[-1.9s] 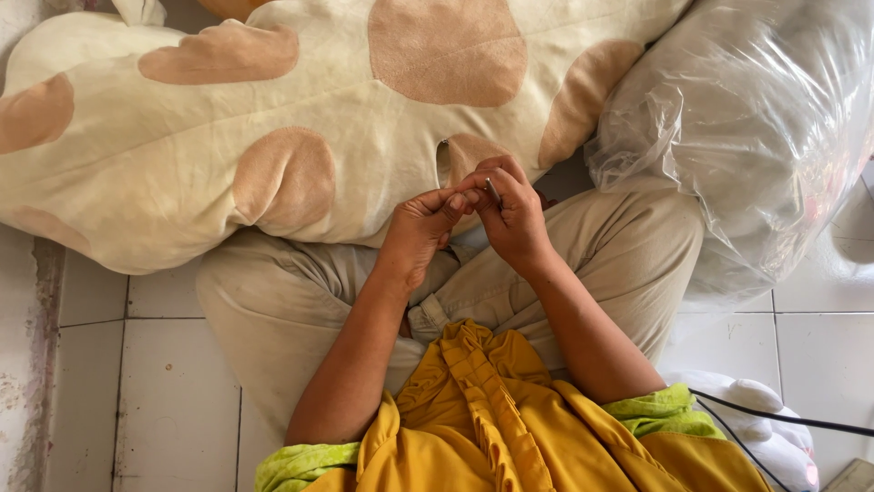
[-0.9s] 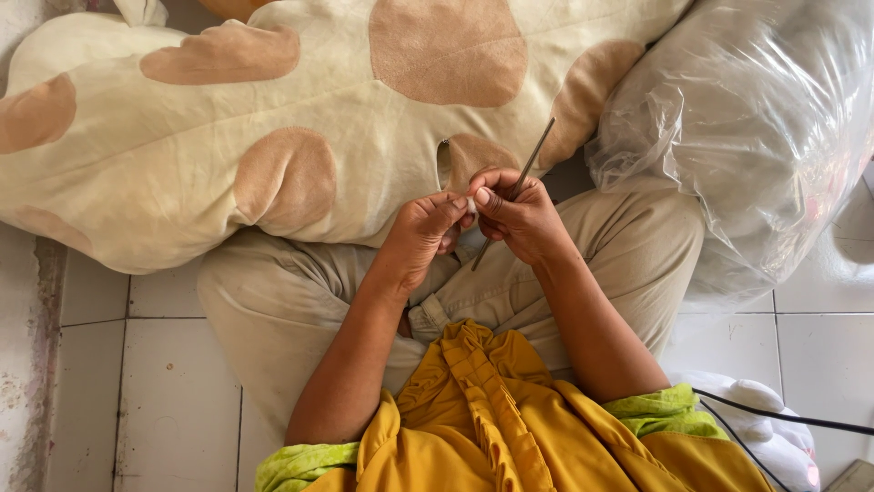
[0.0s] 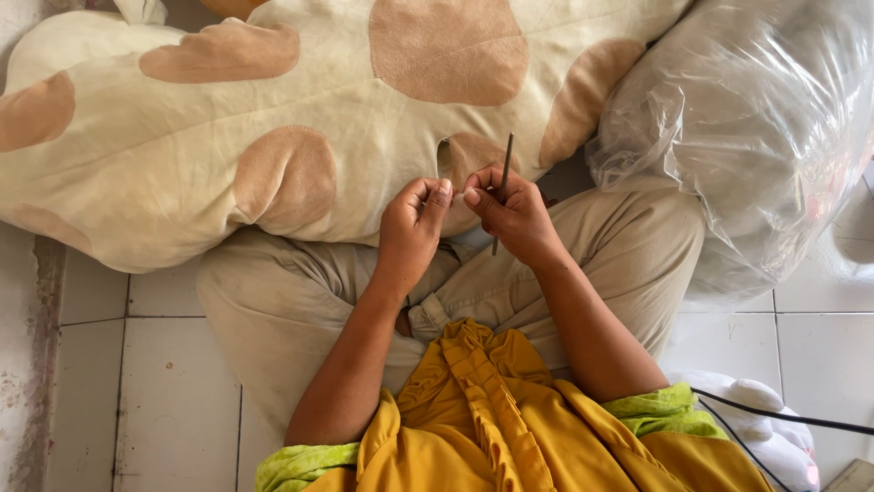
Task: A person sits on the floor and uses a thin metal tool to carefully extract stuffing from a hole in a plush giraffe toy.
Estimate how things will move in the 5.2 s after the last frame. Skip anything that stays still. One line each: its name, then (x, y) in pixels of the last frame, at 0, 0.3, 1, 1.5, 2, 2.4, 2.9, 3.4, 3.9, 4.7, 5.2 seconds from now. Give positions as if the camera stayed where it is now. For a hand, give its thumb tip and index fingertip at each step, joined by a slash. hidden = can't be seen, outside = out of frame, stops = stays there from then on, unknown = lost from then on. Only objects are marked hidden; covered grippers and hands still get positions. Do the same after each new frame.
thin metal tool: (503, 193) (505, 190) (515, 189) (516, 188) (518, 192) (521, 185) (520, 186) (504, 201) (508, 194) (454, 163) (450, 159)
left hand: (445, 184)/(455, 200) (459, 193)/(466, 207) (466, 192)/(463, 206) (445, 184)/(447, 181) (468, 194)/(469, 189) (460, 194)/(462, 191) (466, 196)/(465, 199) (442, 188)/(442, 191) (453, 194)/(456, 188) (426, 191)/(431, 170) (422, 181)/(427, 161)
right hand: (470, 193)/(469, 196) (465, 190)/(466, 193) (472, 186)/(474, 193) (478, 183)/(476, 189) (473, 180)/(475, 187) (472, 185)/(470, 188) (475, 184)/(486, 179) (464, 190)/(453, 184) (462, 185)/(459, 171) (445, 156)/(436, 149) (452, 149)/(439, 141)

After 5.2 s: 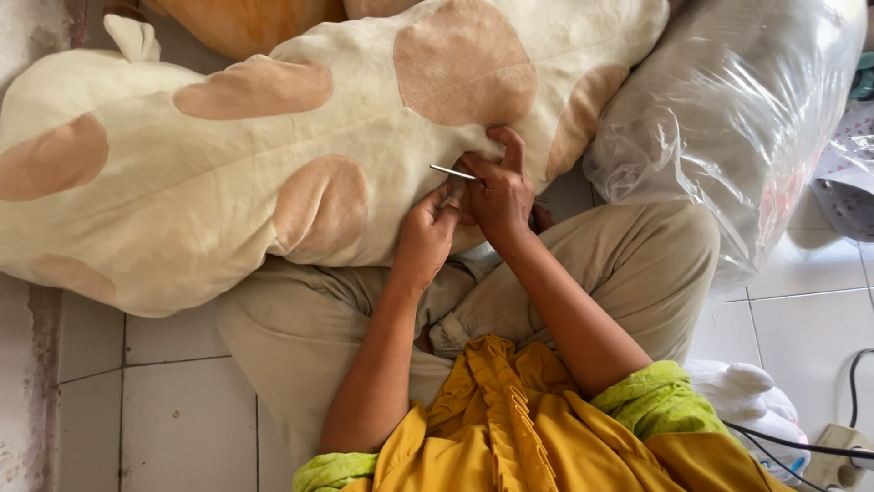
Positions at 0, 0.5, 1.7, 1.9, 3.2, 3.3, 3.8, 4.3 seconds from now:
thin metal tool: (472, 178) (484, 173) (526, 253) (516, 240) (513, 237) (510, 236) (553, 231) (528, 232)
tuft of white stuffing: hidden hidden (429, 192) (431, 191) (432, 193) (431, 192) (436, 202) (481, 219)
left hand: (453, 199)/(451, 180) (452, 202)/(452, 182) (429, 193)/(434, 168) (429, 192)/(435, 168) (431, 193)/(437, 169) (431, 193)/(437, 169) (434, 201)/(444, 175) (488, 221)/(487, 164)
right hand: (474, 168)/(461, 160) (469, 166)/(464, 162) (515, 246)/(508, 237) (503, 229)/(497, 219) (500, 227)/(492, 216) (496, 227)/(490, 215) (555, 225)/(535, 220) (490, 233)/(492, 218)

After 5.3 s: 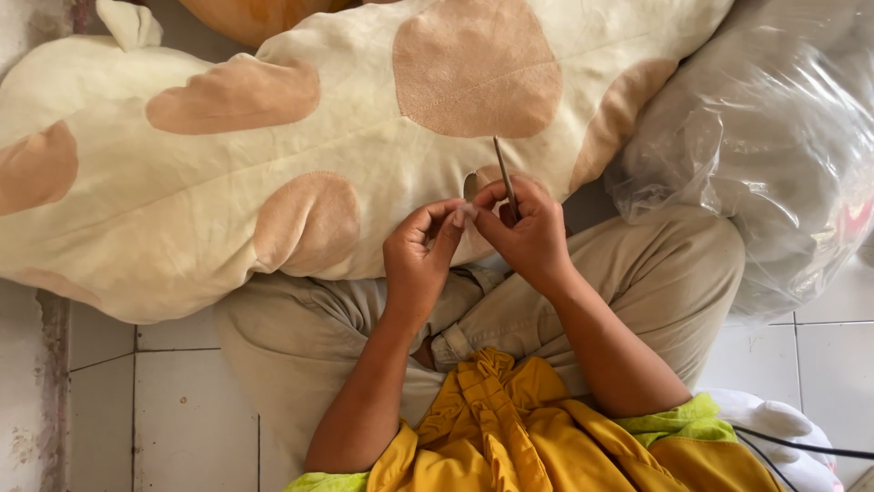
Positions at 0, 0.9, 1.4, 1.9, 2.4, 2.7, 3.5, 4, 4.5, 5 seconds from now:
thin metal tool: (511, 198) (482, 212) (475, 218) (504, 199) (515, 198) (510, 199) (484, 225) (500, 204) (495, 205) (509, 200)
tuft of white stuffing: (466, 212) (442, 203) (444, 200) (466, 201) (465, 213) (462, 219) (455, 209) (459, 215) (462, 225) (466, 214)
left hand: (463, 213)/(464, 204) (448, 206)/(444, 186) (449, 210)/(442, 179) (468, 213)/(455, 174) (464, 223)/(453, 179) (458, 219)/(440, 184) (451, 208)/(443, 186) (452, 216)/(432, 177) (454, 221)/(433, 179) (455, 210)/(446, 185)
right hand: (469, 202)/(473, 198) (465, 214)/(457, 195) (463, 207)/(452, 201) (466, 207)/(469, 214) (467, 215)/(472, 194) (462, 219)/(459, 209) (470, 209)/(461, 204) (468, 210)/(469, 213) (467, 221)/(458, 205) (472, 214)/(477, 213)

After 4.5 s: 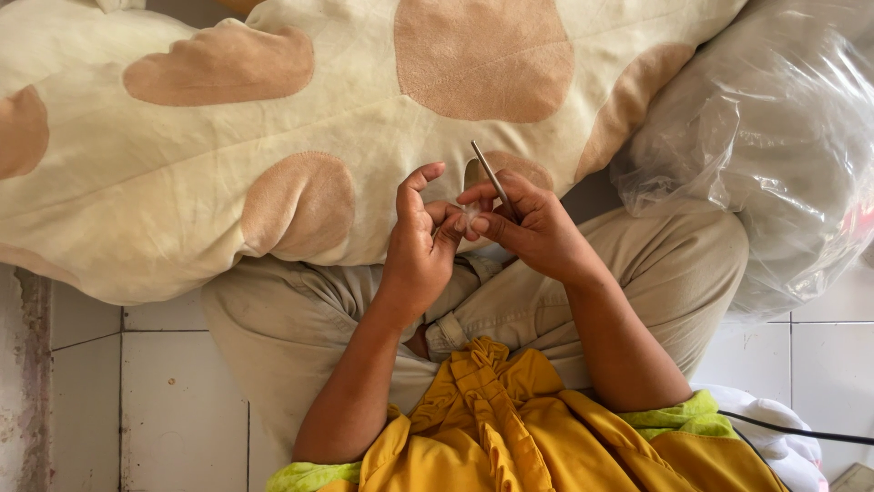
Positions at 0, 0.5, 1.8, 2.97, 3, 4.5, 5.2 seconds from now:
tuft of white stuffing: (468, 219) (473, 208) (473, 205) (470, 203) (470, 203) hidden (469, 201)
left hand: (459, 215)/(439, 170) (462, 204)/(453, 177) (467, 211)/(459, 172) (469, 201)/(452, 178) (470, 201)/(453, 178) (471, 201)/(474, 195) (462, 197)/(471, 188)
right hand: (473, 215)/(465, 198) (478, 208)/(484, 207) (481, 204)/(491, 215) (476, 196)/(474, 194) (477, 195)/(475, 194) (474, 197)/(472, 201) (470, 201)/(479, 194)

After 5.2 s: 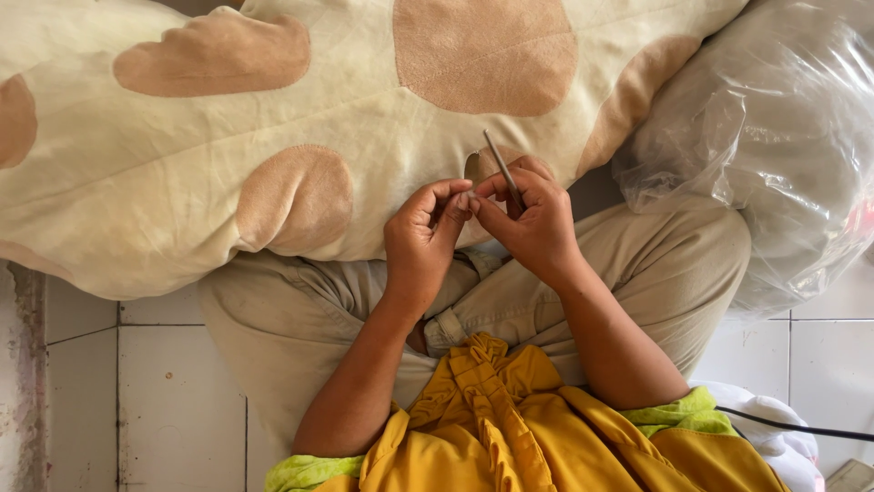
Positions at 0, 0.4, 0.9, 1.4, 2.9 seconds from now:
thin metal tool: (513, 191) (488, 202) (486, 218) (496, 187) (519, 182)
left hand: (463, 193)/(472, 184) (465, 199)/(472, 192) (453, 192)/(466, 176) (466, 197)/(475, 177) (484, 200)/(478, 185)

